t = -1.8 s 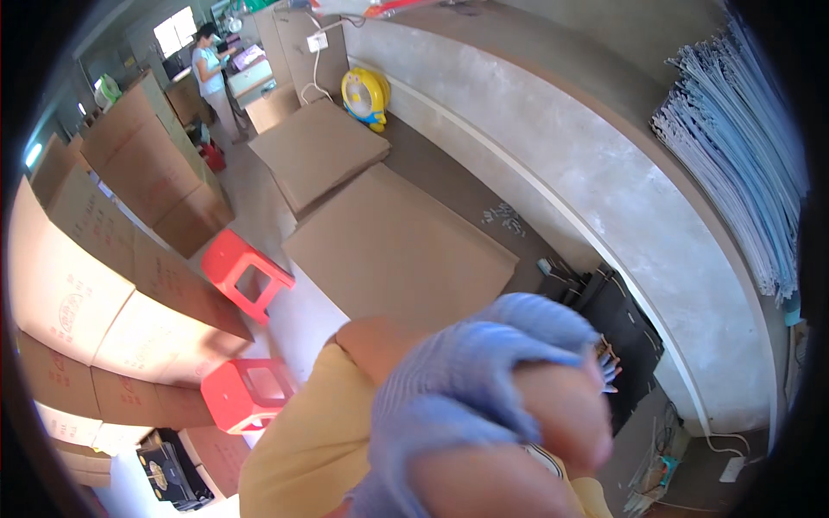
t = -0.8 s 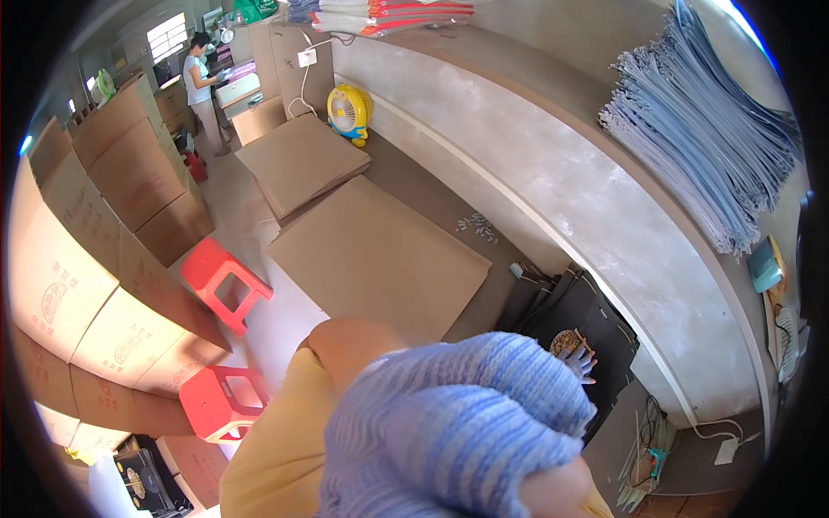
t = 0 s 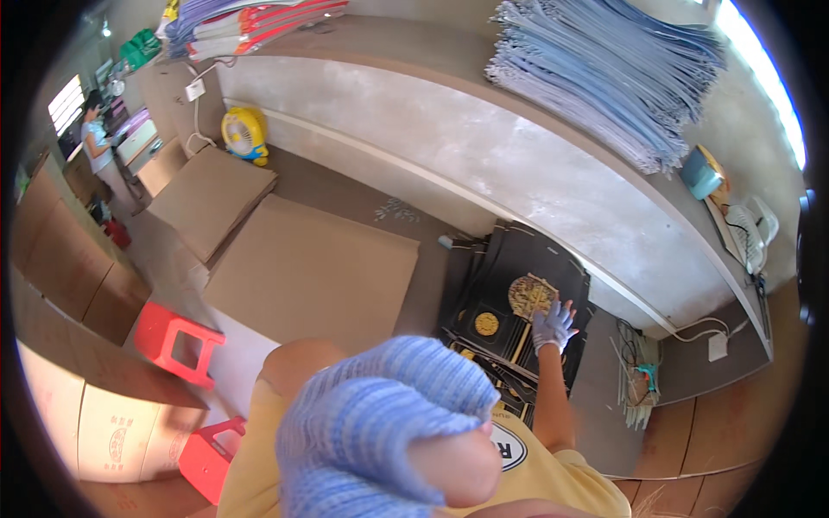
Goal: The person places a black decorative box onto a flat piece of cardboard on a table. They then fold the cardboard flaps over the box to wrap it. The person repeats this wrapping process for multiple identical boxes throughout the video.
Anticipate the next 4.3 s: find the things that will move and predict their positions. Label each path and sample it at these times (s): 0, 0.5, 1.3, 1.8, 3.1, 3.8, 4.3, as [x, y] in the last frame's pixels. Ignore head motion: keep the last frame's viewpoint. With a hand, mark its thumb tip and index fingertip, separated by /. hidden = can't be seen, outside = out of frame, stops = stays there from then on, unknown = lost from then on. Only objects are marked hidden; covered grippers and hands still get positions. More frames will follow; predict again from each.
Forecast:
left hand: outside outside [315, 421]/[519, 516] [263, 406]/[475, 498] [275, 292]/[279, 290] [265, 253]/[259, 255] [329, 288]/[333, 271]
right hand: [539, 314]/[561, 300] [534, 345]/[559, 328] [488, 347]/[501, 326] [462, 353]/[469, 330] [440, 323]/[451, 330] [443, 318]/[451, 314] [348, 279]/[359, 263]

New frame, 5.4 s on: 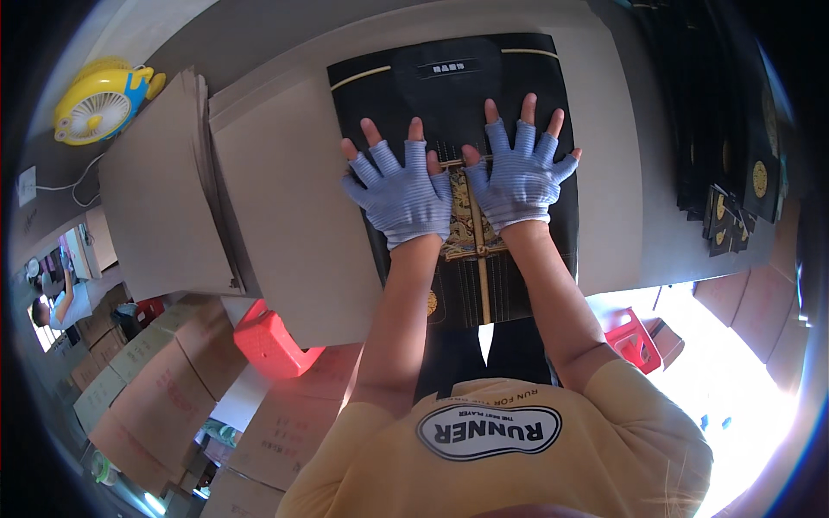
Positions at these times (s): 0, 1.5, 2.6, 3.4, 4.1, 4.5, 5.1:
black and gold cardboard box sheet with brown backing: [466, 175] outside [494, 339] [488, 245] [416, 383] [454, 295] [449, 282]
left hand: [427, 152]/[413, 120] [512, 206]/[484, 168] [479, 220]/[468, 179] [345, 81]/[334, 52] [431, 265]/[426, 231] [423, 228]/[411, 189] [373, 85]/[346, 51]

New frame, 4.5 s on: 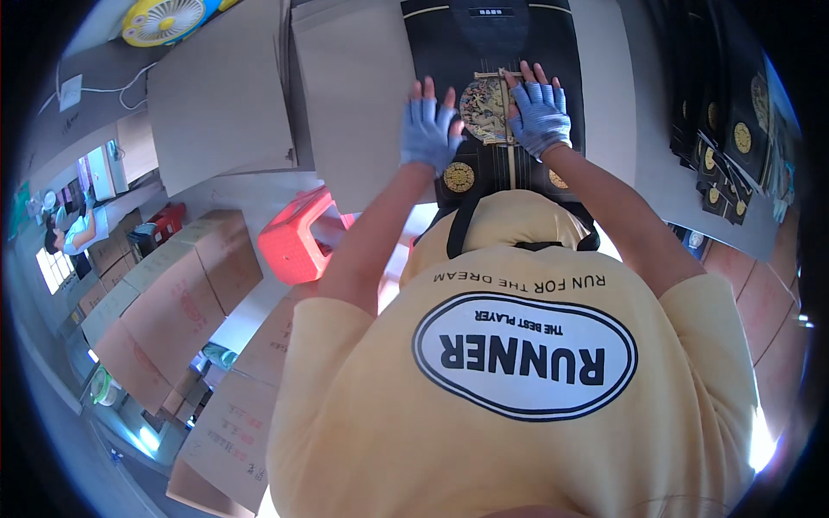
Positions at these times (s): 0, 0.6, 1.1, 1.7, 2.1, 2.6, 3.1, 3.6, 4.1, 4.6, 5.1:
black and gold cardboard box sheet with brown backing: [499, 97] [499, 103] [500, 107] [510, 96] [505, 91] [510, 98] [519, 98] [641, 63] [742, 112] [750, 103] [756, 103]
black and gold cardboard box sheet with brown backing: [369, 104] [369, 104] [369, 104] [369, 104] [369, 104] [369, 104] [369, 104] [369, 104] [369, 104] [369, 104] [482, 83]
left hand: [460, 128]/[455, 94] [434, 17]/outside [476, 153]/[472, 122] [498, 111]/[491, 80] [500, 119]/[498, 87] [498, 113]/[496, 82] [500, 113]/[498, 81] [596, 76]/[579, 30] [724, 101]/[724, 76] [731, 106]/[734, 81] [518, 149]/[510, 117]
right hand: [515, 106]/[508, 72] [515, 109]/[510, 74] [510, 106]/[510, 67] [512, 144]/[510, 115] [530, 63]/[534, 26] [523, 61]/[511, 38] [571, 186]/[585, 159] [659, 129]/[663, 107] [742, 151]/[758, 144] [740, 111]/[747, 99] [614, 85]/[632, 75]

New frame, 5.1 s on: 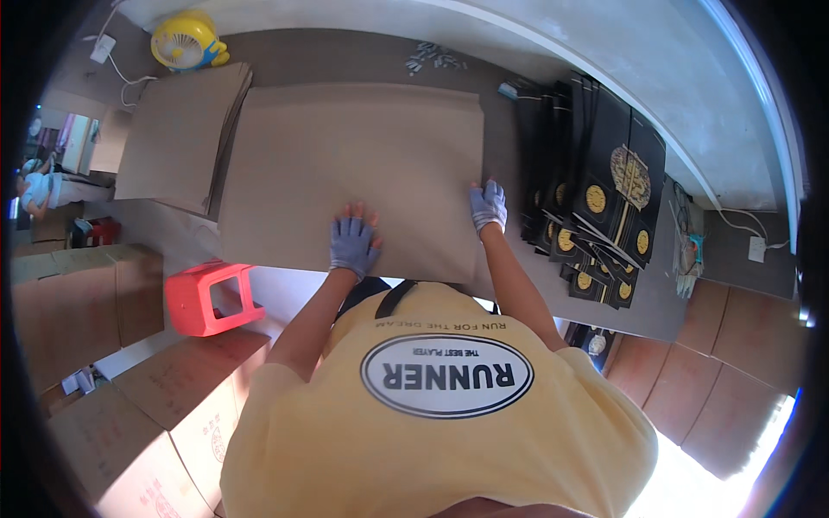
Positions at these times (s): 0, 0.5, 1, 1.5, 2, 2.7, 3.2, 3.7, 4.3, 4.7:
black and gold cardboard box sheet with brown backing: [356, 179] [365, 177] [366, 182] [379, 182] [380, 193] [378, 196] [383, 188] [378, 183] [379, 185] [382, 192]
left hand: [377, 239]/[373, 210] [285, 198]/[267, 182] [272, 165]/[267, 158] [363, 155]/[355, 131] [351, 162]/[345, 134] [358, 164]/[351, 137] [356, 190]/[354, 163] [362, 247]/[364, 218] [339, 149]/[342, 126] [345, 119]/[345, 94]
right hand: [474, 186]/[497, 178] [525, 169]/[533, 172] [493, 140]/[498, 122] [384, 146]/[401, 119] [374, 165]/[394, 138] [372, 184]/[385, 156] [368, 230]/[373, 201] stops

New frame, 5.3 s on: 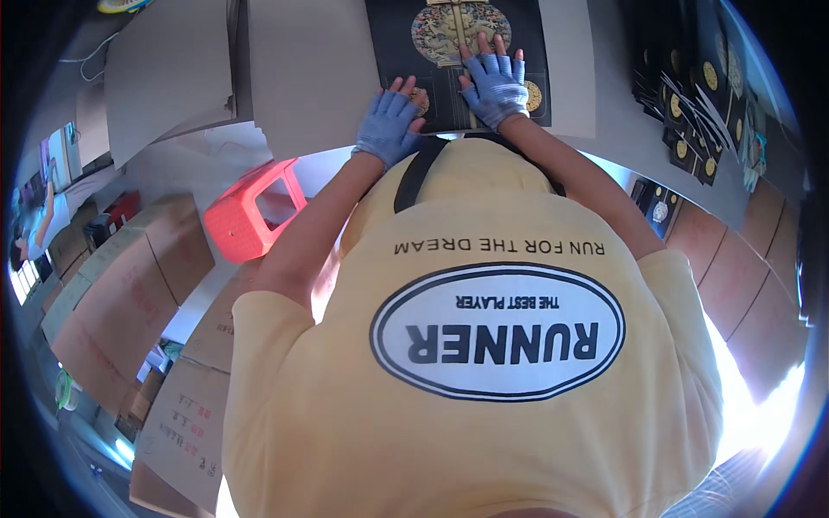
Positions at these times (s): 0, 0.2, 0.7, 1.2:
left hand: [420, 123]/[425, 90] [434, 78]/[430, 45] [453, 62]/[455, 33] [449, 64]/[450, 34]
right hand: [462, 78]/[462, 45] [462, 81]/[462, 48] [459, 88]/[461, 55] [472, 98]/[472, 66]

